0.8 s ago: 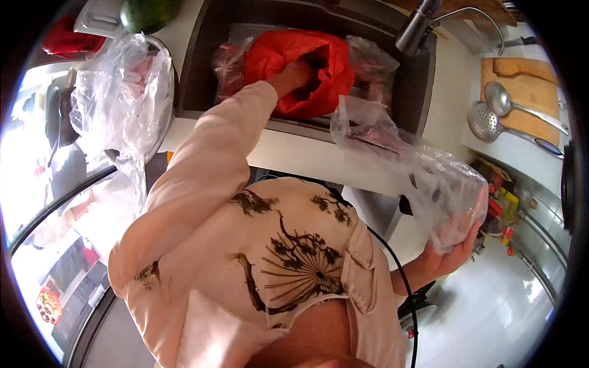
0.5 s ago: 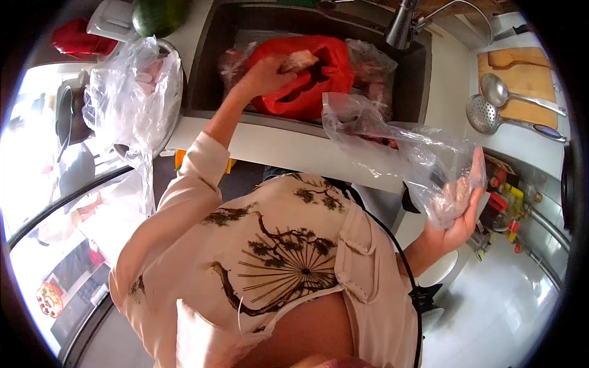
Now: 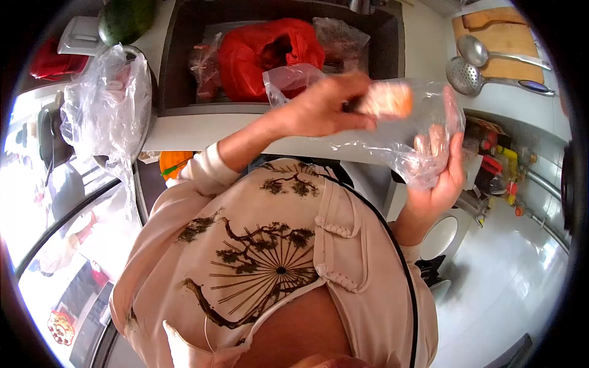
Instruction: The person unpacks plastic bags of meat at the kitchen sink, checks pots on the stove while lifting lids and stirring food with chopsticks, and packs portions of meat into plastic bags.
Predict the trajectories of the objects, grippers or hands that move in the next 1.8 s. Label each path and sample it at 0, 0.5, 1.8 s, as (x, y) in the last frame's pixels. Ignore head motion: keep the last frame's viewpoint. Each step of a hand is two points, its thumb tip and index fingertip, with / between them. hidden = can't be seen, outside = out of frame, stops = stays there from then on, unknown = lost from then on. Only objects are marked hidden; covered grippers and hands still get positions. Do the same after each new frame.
clear plastic bag with meat portions: (405, 133) (399, 149) (397, 130)
left hand: (370, 131)/(375, 101) (286, 46)/(288, 49) (271, 69)/(273, 53)
right hand: (461, 136)/(448, 107) (467, 182)/(456, 161) (471, 156)/(458, 135)

